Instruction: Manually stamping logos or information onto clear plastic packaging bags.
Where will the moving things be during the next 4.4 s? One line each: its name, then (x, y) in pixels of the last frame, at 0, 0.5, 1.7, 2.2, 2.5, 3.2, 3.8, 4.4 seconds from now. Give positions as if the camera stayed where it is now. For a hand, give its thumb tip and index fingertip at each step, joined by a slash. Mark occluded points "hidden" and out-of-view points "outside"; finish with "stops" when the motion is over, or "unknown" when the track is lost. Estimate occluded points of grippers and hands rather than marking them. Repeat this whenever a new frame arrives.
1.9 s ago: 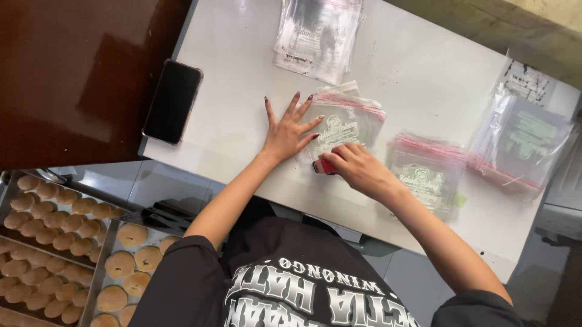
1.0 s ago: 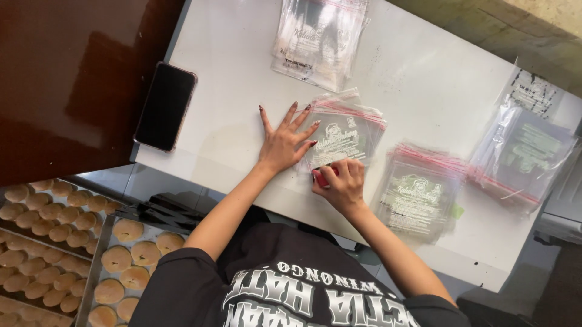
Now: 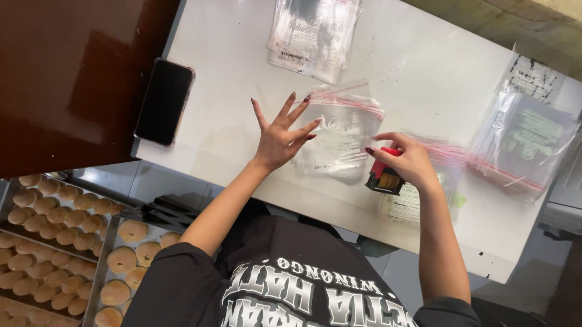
red self-inking stamp: (387, 173) (385, 174) (500, 261) (338, 161) (334, 159) (335, 163) (398, 204) (415, 292)
clear printed plastic bag: (338, 134) (339, 136) (416, 179) stops
clear printed plastic bag: hidden hidden (337, 136) (340, 132) (341, 130) (345, 133) (350, 152) (394, 208)
left hand: (313, 136)/(321, 123) (310, 137)/(310, 114) (301, 131)/(309, 113) (316, 123)/(317, 110) (315, 126)/(322, 118) (320, 125)/(324, 110) (334, 134)/(353, 115) (354, 185)/(392, 163)
right hand: (373, 150)/(378, 140) (378, 157)/(378, 155) (510, 254)/(507, 238) (328, 159)/(335, 157) (321, 155)/(328, 153) (324, 158)/(330, 158) (411, 180)/(410, 159) (423, 267)/(413, 265)

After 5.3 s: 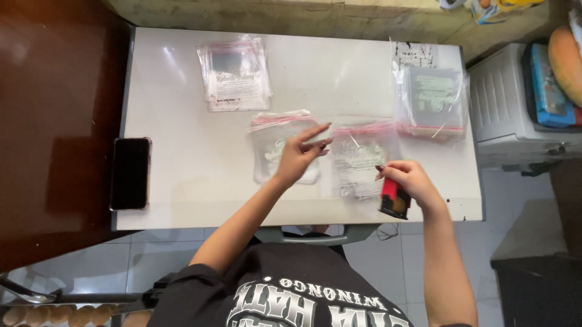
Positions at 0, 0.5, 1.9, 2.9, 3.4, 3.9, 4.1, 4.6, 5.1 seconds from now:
red self-inking stamp: (395, 196) (406, 193) (349, 214) (297, 190) (286, 195) (286, 192) (286, 189) (290, 193) (282, 192)
left hand: (320, 149)/(327, 128) (341, 167)/(343, 150) (320, 241)/(330, 176) (317, 222)/(300, 169) (283, 225)/(298, 167) (280, 221)/(300, 161) (281, 220)/(300, 159) (282, 216)/(301, 160) (267, 215)/(303, 170)
right hand: (385, 171)/(380, 178) (393, 174)/(404, 165) (404, 201)/(364, 198) (350, 198)/(363, 157) (335, 223)/(343, 174) (303, 232)/(312, 205) (310, 230)/(317, 204) (308, 229)/(314, 198) (337, 210)/(339, 197)

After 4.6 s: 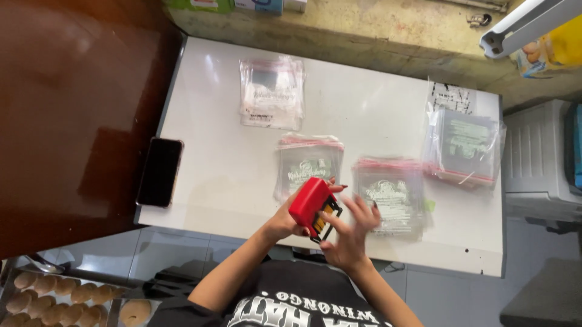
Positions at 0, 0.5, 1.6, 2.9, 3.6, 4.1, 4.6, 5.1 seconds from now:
red self-inking stamp: (316, 208) (310, 206) (294, 189) (345, 199) (359, 201) (424, 220) (403, 202) (301, 192)
clear printed plastic bag: (308, 170) (308, 170) (307, 167) (307, 172) (308, 170) (385, 194) stops
left hand: (306, 230)/(329, 177) (293, 227)/(331, 188) (284, 164)/(283, 148) (285, 162)/(289, 159) (295, 159)/(278, 169) (282, 152)/(287, 149) (283, 146)/(290, 144) (282, 148)/(289, 145)
right hand: (328, 246)/(338, 217) (361, 233)/(363, 220) (288, 202)/(290, 181) (328, 184)/(336, 183) (345, 184)/(351, 185) (409, 202)/(415, 203) (396, 191)/(405, 191) (293, 192)/(297, 189)

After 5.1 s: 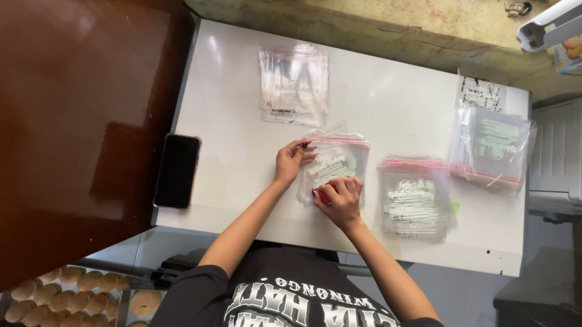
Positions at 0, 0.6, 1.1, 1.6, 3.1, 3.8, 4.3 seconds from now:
red self-inking stamp: (326, 193) (328, 193) (374, 187) (450, 222) (323, 197) stops
clear printed plastic bag: (335, 171) (336, 172) (336, 171) (408, 195) (419, 200) stops
left hand: (304, 144)/(310, 141) (304, 146)/(312, 142) (305, 145)/(312, 142) (318, 153)/(323, 141) (315, 157)/(316, 146) (316, 154)/(315, 143) (311, 153)/(318, 144)
right hand: (317, 193)/(323, 190) (322, 190)/(326, 187) (361, 172)/(363, 167) (434, 201)/(437, 201) (314, 191)/(321, 189) stops

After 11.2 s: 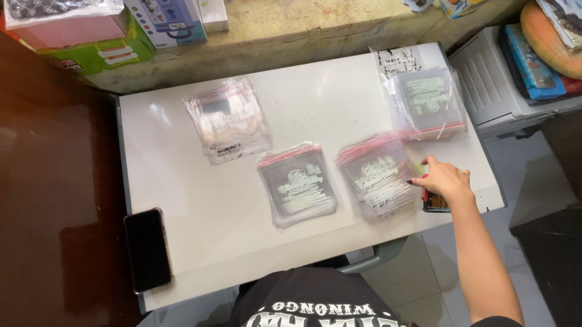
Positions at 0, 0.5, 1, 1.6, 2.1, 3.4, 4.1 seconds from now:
red self-inking stamp: (436, 195) (387, 190) (344, 197) (340, 235) (331, 232) (336, 251) (330, 246)
right hand: (410, 184)/(424, 166) (376, 177)/(379, 171) (351, 183)/(338, 192) (369, 207)/(349, 213) (377, 249)/(333, 207) (368, 266)/(346, 231) (367, 261)/(340, 221)

